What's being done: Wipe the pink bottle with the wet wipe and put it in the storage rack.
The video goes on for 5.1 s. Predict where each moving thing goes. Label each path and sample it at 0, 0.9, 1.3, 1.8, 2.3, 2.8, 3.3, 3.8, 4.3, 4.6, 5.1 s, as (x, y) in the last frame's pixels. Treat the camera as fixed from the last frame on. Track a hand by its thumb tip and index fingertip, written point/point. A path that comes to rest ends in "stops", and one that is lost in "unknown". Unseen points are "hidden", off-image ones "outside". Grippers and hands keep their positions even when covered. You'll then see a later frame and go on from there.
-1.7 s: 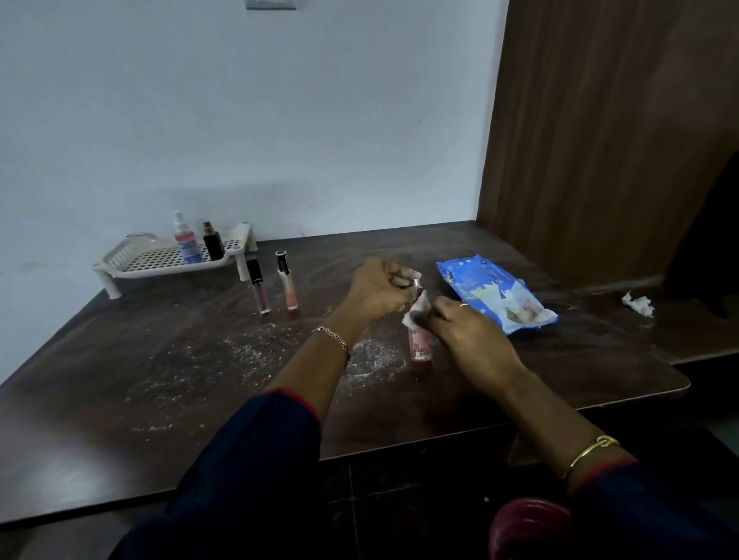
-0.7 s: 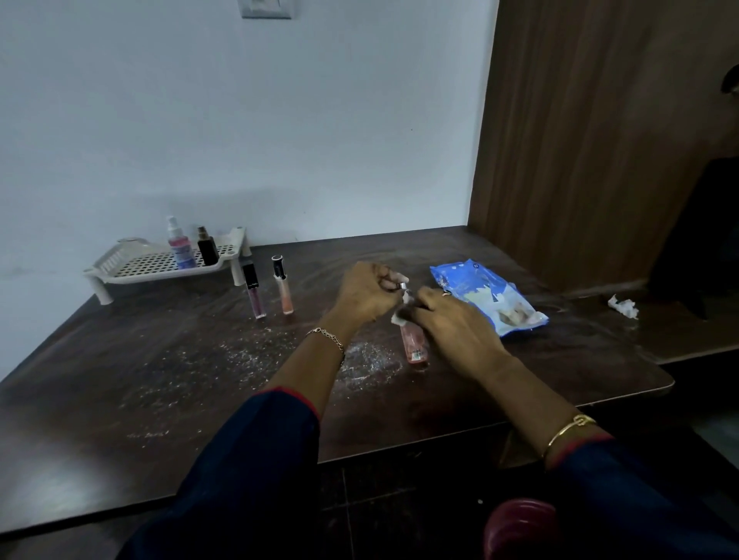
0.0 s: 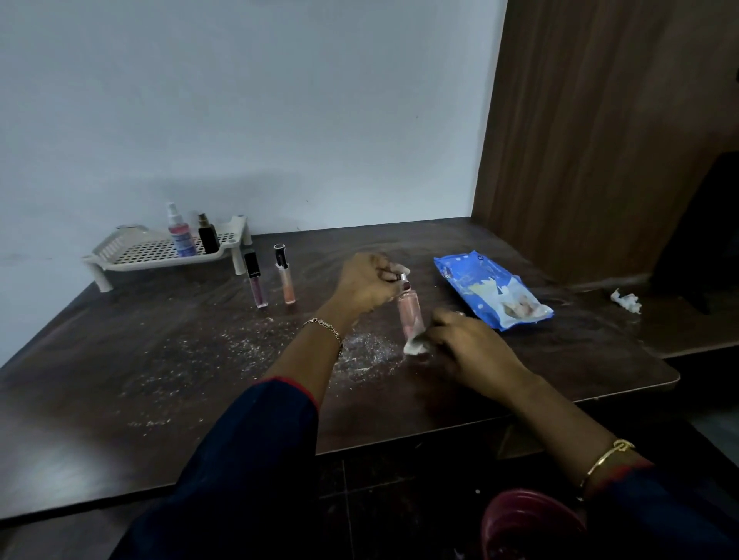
pink spray bottle: (411, 315) (407, 320) (404, 317) (403, 322) (400, 316) (401, 317) (403, 323) (402, 319) (394, 319) (394, 319) (388, 326)
white wet wipe: (415, 344) (394, 297) (409, 354) (400, 302) (400, 335) (397, 343) (398, 313) (400, 349) (393, 342) (395, 355) (384, 328)
left hand: (396, 290)/(399, 286) (396, 287)/(399, 278) (395, 290)/(397, 276) (395, 291)/(395, 278) (391, 294)/(395, 279) (391, 290)/(393, 280) (399, 294)/(399, 280) (393, 296)/(396, 283) (390, 295)/(383, 284) (390, 295)/(388, 282) (381, 294)/(383, 283)
right hand: (426, 351)/(415, 343) (405, 312)/(399, 303) (425, 364)/(414, 362) (415, 315)/(402, 306) (411, 349)/(403, 340) (410, 357)/(403, 347) (414, 326)/(403, 315) (412, 362)/(403, 349) (400, 352)/(393, 343) (408, 365)/(399, 355) (391, 342)/(381, 336)

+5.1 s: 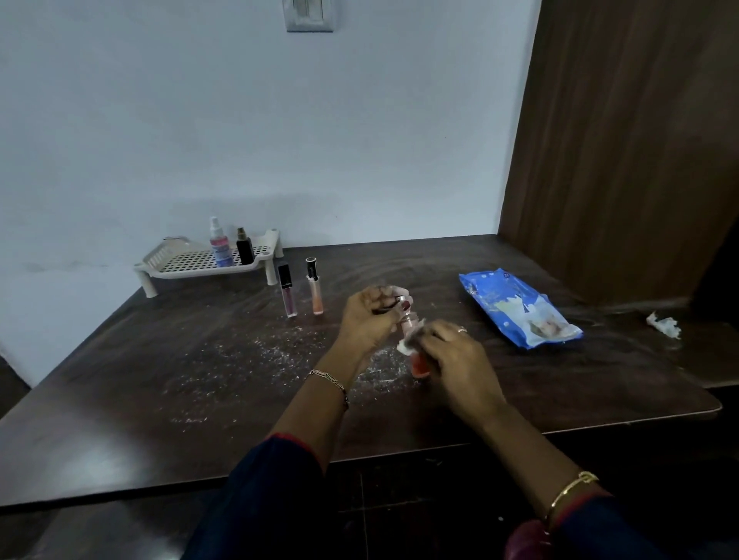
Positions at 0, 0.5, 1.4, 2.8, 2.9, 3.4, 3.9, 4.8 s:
pink spray bottle: (413, 339) (414, 344) (413, 359) (421, 340) (417, 336) (400, 327) (394, 317) (368, 303)
white wet wipe: (410, 341) (408, 325) (403, 330) (424, 374) (423, 366) (400, 300) (404, 294) (385, 339)
left hand: (407, 308)/(410, 297) (406, 311)/(409, 299) (401, 326)/(406, 314) (418, 368)/(405, 337) (418, 366)/(417, 338) (406, 345)/(405, 325) (397, 336)/(398, 316) (375, 315)/(380, 303)
right hand: (417, 355)/(407, 349) (422, 338)/(411, 330) (416, 333)/(404, 328) (443, 378)/(424, 366) (442, 374)/(424, 364) (419, 304)/(408, 299) (417, 300)/(405, 289) (397, 356)/(388, 351)

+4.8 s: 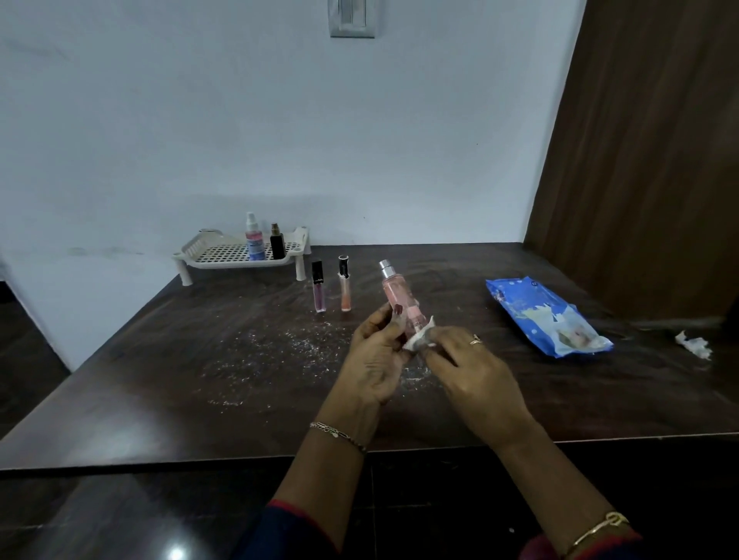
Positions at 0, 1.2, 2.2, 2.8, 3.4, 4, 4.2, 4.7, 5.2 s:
pink spray bottle: (402, 301) (376, 311) (315, 302) (202, 265) (220, 229) (230, 238) stops
white wet wipe: (419, 337) (386, 317) (351, 319) (239, 274) (247, 283) (245, 289) (252, 288) (268, 295) (353, 299)
left hand: (409, 313)/(413, 302) (372, 304)/(385, 298) (315, 285)/(320, 281) (217, 261)/(199, 247) (230, 230)/(215, 221) (238, 244)/(226, 238) (239, 245)/(225, 238) (236, 224)/(195, 203) (350, 256)/(339, 235)
right hand: (431, 355)/(421, 349) (403, 327)/(389, 316) (351, 326)/(351, 313) (244, 282)/(237, 269) (247, 288)/(245, 280) (245, 291)/(243, 285) (252, 290)/(250, 284) (270, 298)/(267, 292) (358, 304)/(355, 297)

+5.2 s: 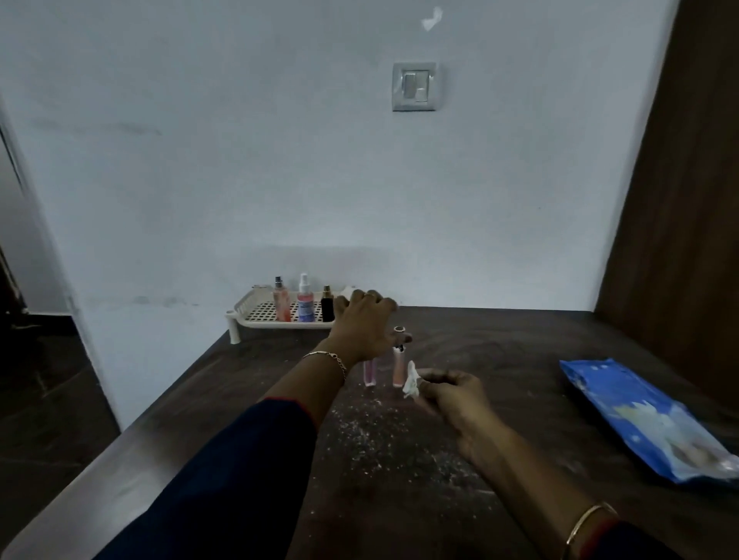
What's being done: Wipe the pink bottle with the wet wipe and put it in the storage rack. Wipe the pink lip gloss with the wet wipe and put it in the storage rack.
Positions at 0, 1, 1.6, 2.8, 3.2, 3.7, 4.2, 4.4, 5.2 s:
white wet wipe: (411, 381) (499, 368) (488, 399) (517, 403) (484, 428) (485, 439) (483, 418) (476, 428) (466, 398)
pink lip gloss: (400, 358) (477, 430) (483, 439) (485, 436) (482, 435) (482, 437) (481, 435) (475, 432) (465, 428)
left hand: (408, 330)/(395, 306) (486, 390)/(473, 388) (486, 413)/(481, 395) (477, 395)/(484, 394) (477, 387)/(482, 385) (484, 389)/(481, 386) (497, 391)/(484, 392) (492, 388)/(477, 392) (463, 383)/(463, 385)
right hand: (418, 388)/(414, 379) (504, 366)/(494, 356) (499, 406)/(492, 398) (518, 406)/(514, 391) (502, 448)/(482, 432) (496, 450)/(482, 442) (499, 427)/(496, 426) (489, 443)/(479, 436) (480, 412)/(468, 405)

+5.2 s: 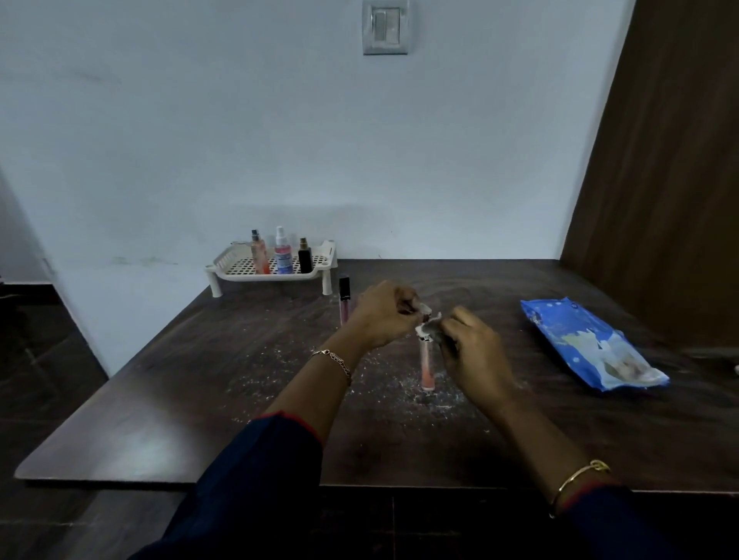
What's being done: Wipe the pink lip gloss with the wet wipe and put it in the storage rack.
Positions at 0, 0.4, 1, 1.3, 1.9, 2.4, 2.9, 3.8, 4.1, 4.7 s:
white wet wipe: (427, 328) (421, 374) (425, 320) (422, 340) (412, 364) (407, 335) (415, 358) (401, 348) (415, 343) (400, 354)
pink lip gloss: (426, 354) (420, 351) (422, 357) (419, 359) (408, 353) (407, 361) (404, 359) (392, 340) (391, 346) (369, 327)
left hand: (425, 315)/(424, 317) (410, 324)/(408, 318) (406, 330)/(409, 322) (405, 326)/(408, 318) (392, 330)/(393, 319) (395, 333)/(398, 321) (394, 336)/(390, 321) (378, 322)/(377, 304) (372, 320)/(369, 301) (342, 305)/(335, 287)
right hand: (439, 340)/(429, 334) (436, 383)/(422, 379) (437, 325)/(432, 324) (437, 346)/(425, 340) (426, 367)/(418, 372) (418, 341)/(408, 334) (424, 363)/(419, 362) (412, 354)/(400, 350) (424, 348)/(414, 343) (406, 354)/(407, 348)

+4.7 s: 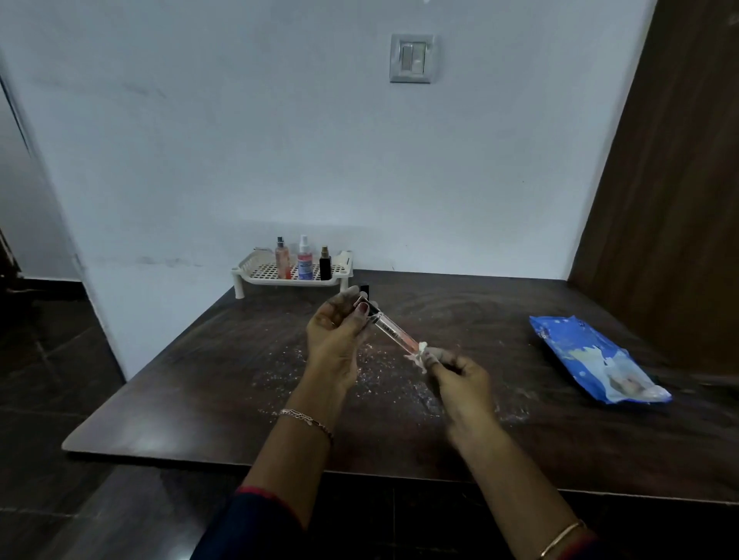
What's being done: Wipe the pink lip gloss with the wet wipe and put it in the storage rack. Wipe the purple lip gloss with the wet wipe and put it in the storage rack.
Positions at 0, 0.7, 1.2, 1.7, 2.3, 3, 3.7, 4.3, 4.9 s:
white wet wipe: (418, 356) (346, 332) (286, 299) (288, 294) (290, 296) (298, 299) (360, 325) (414, 313) (461, 306)
pink lip gloss: (390, 329) (321, 304) (249, 254) (262, 253) (267, 258) stops
purple lip gloss: (365, 293) (365, 293) (365, 293) (365, 293) (365, 293) (365, 293) (365, 293) (365, 309) (453, 357)
left hand: (367, 308)/(361, 291) (312, 298)/(296, 261) (246, 246)/(237, 224) (261, 246)/(257, 229) (269, 254)/(264, 237) (273, 254)/(255, 230) (324, 272)/(324, 267) (382, 289)/(371, 290) (462, 335)/(452, 307)
right hand: (424, 356)/(425, 351) (340, 332)/(341, 327) (281, 301)/(286, 297) (285, 296)/(287, 291) (290, 298)/(289, 291) (296, 301)/(298, 294) (359, 328)/(359, 320) (414, 317)/(417, 308) (471, 311)/(460, 300)

